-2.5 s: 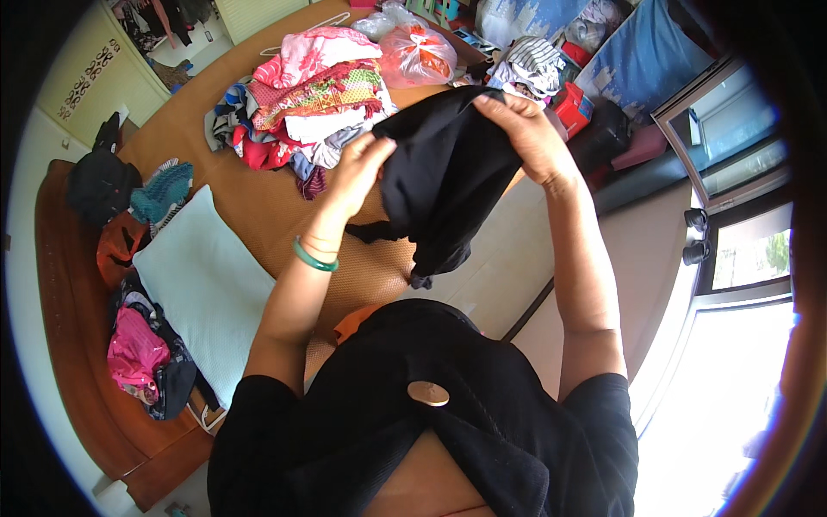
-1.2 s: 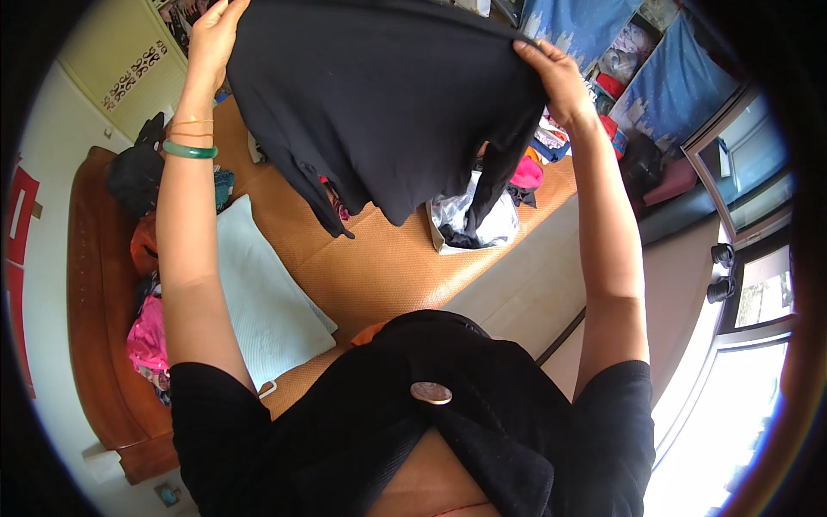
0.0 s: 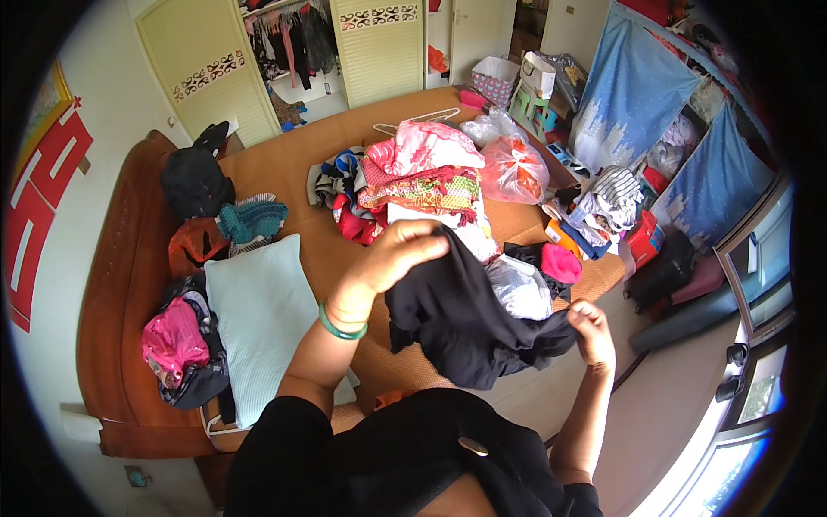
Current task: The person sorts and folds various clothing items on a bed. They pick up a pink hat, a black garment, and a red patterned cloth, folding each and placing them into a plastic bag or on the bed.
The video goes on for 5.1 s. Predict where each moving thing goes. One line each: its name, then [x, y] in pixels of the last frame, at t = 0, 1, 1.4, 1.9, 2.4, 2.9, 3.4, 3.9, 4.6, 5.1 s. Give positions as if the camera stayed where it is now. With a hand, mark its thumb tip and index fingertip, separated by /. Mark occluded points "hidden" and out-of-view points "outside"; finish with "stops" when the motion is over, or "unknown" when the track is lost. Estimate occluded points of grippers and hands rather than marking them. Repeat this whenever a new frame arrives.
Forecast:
black long-sleeved top: [463, 317] [556, 381] [664, 407] [704, 351] [685, 311] [681, 226] [683, 179] [658, 181] [638, 143] [604, 85]
left hand: [447, 246]/[459, 245] [536, 361]/[539, 362] [584, 387]/[581, 387] [673, 332]/[668, 341] [700, 284]/[694, 300] [683, 189]/[681, 192] [681, 137]/[681, 141] [658, 147]/[660, 149] [635, 138]/[638, 140] [600, 81]/[603, 81]
right hand: [570, 316]/[568, 317] [618, 373]/[604, 361] [732, 409]/[736, 388] [730, 336]/[728, 329] [700, 291]/[698, 290] [707, 275]/[703, 275] [712, 264]/[708, 261] [711, 272]/[707, 272] [644, 182]/[642, 185] [619, 183]/[619, 185]

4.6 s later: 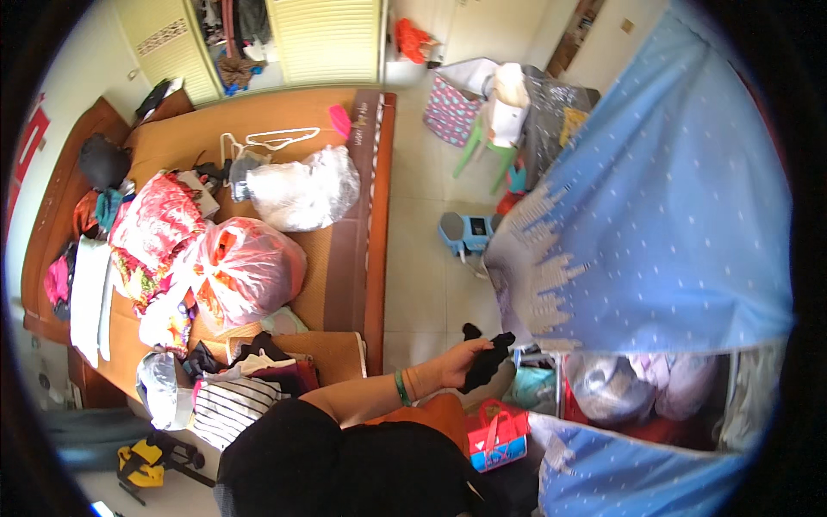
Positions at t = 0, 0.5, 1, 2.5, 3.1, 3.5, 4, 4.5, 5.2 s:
black long-sleeved top: [486, 359] [477, 171] [401, 88] [341, 132] [330, 105] [337, 113] [350, 107] [360, 103] [361, 105]
white plastic hanger: [280, 138] [280, 138] [280, 138] [277, 139] [308, 59] [325, 84] [335, 64] [366, 63] [401, 37]
left hand: [489, 343]/[501, 351] [470, 157]/[483, 157] [383, 84]/[400, 83] [354, 131]/[350, 136] [333, 106]/[328, 107] [350, 100]/[352, 101] [335, 112]/[339, 109] [349, 96]/[353, 97] [357, 81]/[357, 92]
right hand: [493, 400]/[487, 402] [499, 346]/[498, 348] [465, 157]/[466, 163] [310, 150]/[308, 146] [336, 76]/[335, 82] [353, 94]/[355, 98] [355, 81]/[358, 82] [382, 70]/[379, 75] [411, 48]/[409, 55]

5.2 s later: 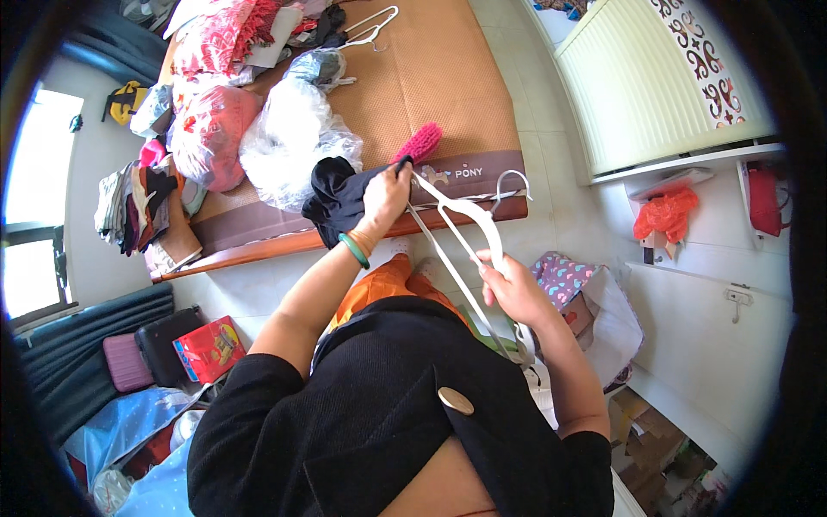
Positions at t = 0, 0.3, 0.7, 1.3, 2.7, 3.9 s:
black long-sleeved top: [339, 196] [389, 178] [457, 107] [652, 137] [722, 117] outside
white plastic hanger: [468, 246] [464, 258] [522, 168] [627, 246] [727, 178] outside
left hand: [408, 166]/[402, 172] [465, 199]/[458, 196] [505, 227]/[511, 194] [599, 119]/[609, 110] [740, 89]/[732, 71] outside
right hand: [483, 266]/[476, 260] [454, 202]/[447, 205] [495, 199]/[491, 189] [649, 227]/[641, 234] [739, 161]/[716, 132] outside

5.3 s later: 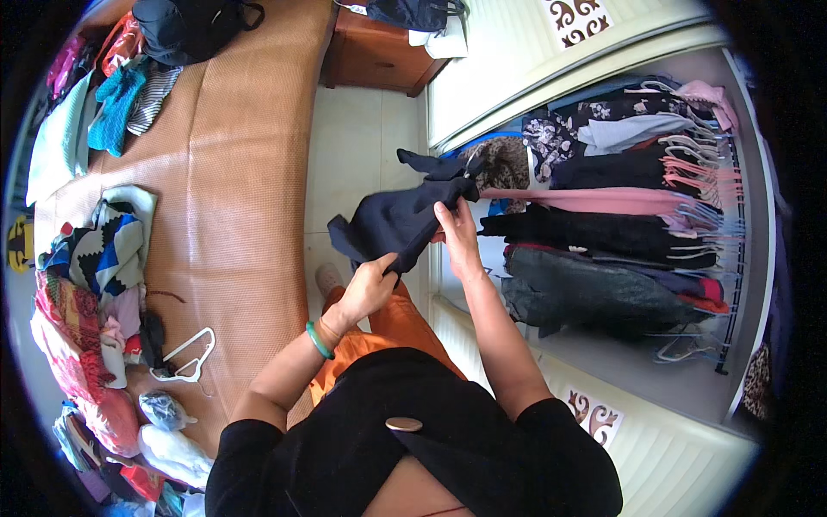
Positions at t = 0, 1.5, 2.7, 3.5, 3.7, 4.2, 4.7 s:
black long-sleeved top: [401, 220] [467, 245] [532, 194] [536, 174] [506, 163] [511, 170] [504, 171]
left hand: [393, 275]/[403, 259] [423, 261]/[432, 256] [504, 182]/[509, 179] [506, 162]/[509, 160] [504, 163]/[507, 162] [523, 167]/[525, 166] [458, 181]/[457, 174]
right hand: [440, 205]/[441, 193] [483, 230]/[470, 230] [540, 209]/[534, 205] [537, 198]/[532, 198] [532, 194]/[528, 199] [544, 185]/[539, 185] [530, 147]/[531, 153]

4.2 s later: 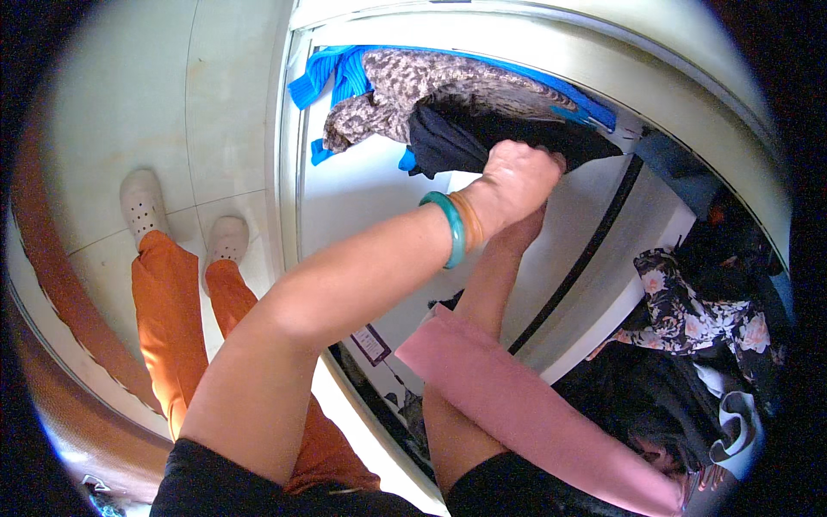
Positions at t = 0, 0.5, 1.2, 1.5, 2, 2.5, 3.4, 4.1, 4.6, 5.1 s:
black long-sleeved top: [491, 136] [464, 113] [453, 108] stops
white plastic hanger: hidden hidden hidden hidden hidden hidden [114, 494] outside outside outside
left hand: [540, 177]/[542, 170] [341, 162]/[341, 136] [199, 441]/[205, 432] [251, 477]/[249, 458] [276, 501]/[275, 490] [278, 491]/[278, 483] [273, 515]/[272, 510] outside/[245, 515] outside outside
right hand: [542, 187]/[528, 171] [572, 119]/[549, 110] [278, 382]/[267, 365] [333, 335]/[333, 324] [237, 439]/[238, 431] [152, 499]/[152, 494] [128, 467]/[119, 458] outside outside [190, 506]/[188, 502]

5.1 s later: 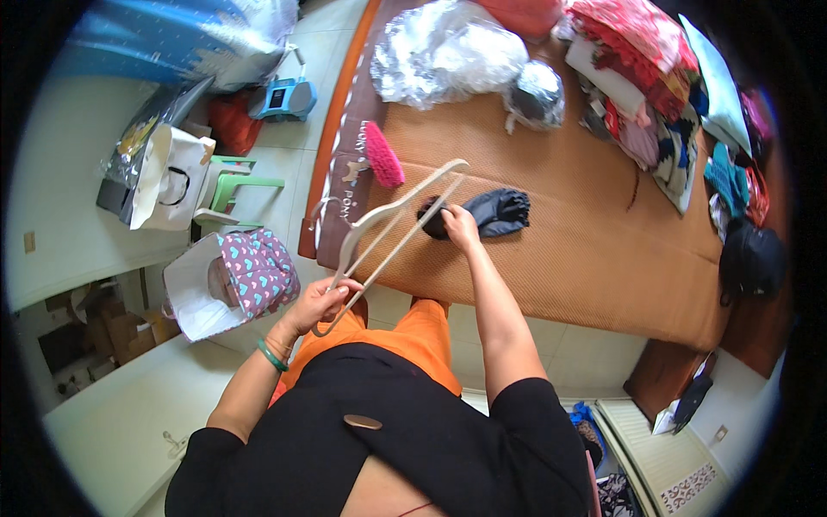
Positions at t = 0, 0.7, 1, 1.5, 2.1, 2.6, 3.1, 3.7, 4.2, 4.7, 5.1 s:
white plastic hanger: [385, 243] [182, 228] [193, 203] [244, 67] [261, 17] outside outside outside outside outside outside
small black sleeve cover: [481, 213] [369, 252] [354, 262] [298, 104] outside outside outside outside outside outside outside
left hand: [347, 290]/[362, 290] [194, 266]/[201, 264] [197, 246]/[206, 250] [225, 106]/[230, 114] [239, 38]/[240, 47] outside outside outside outside outside outside
right hand: [443, 210]/[445, 216] [420, 216]/[415, 230] [384, 236]/[387, 238] [325, 83]/[324, 85] outside outside outside outside outside outside outside

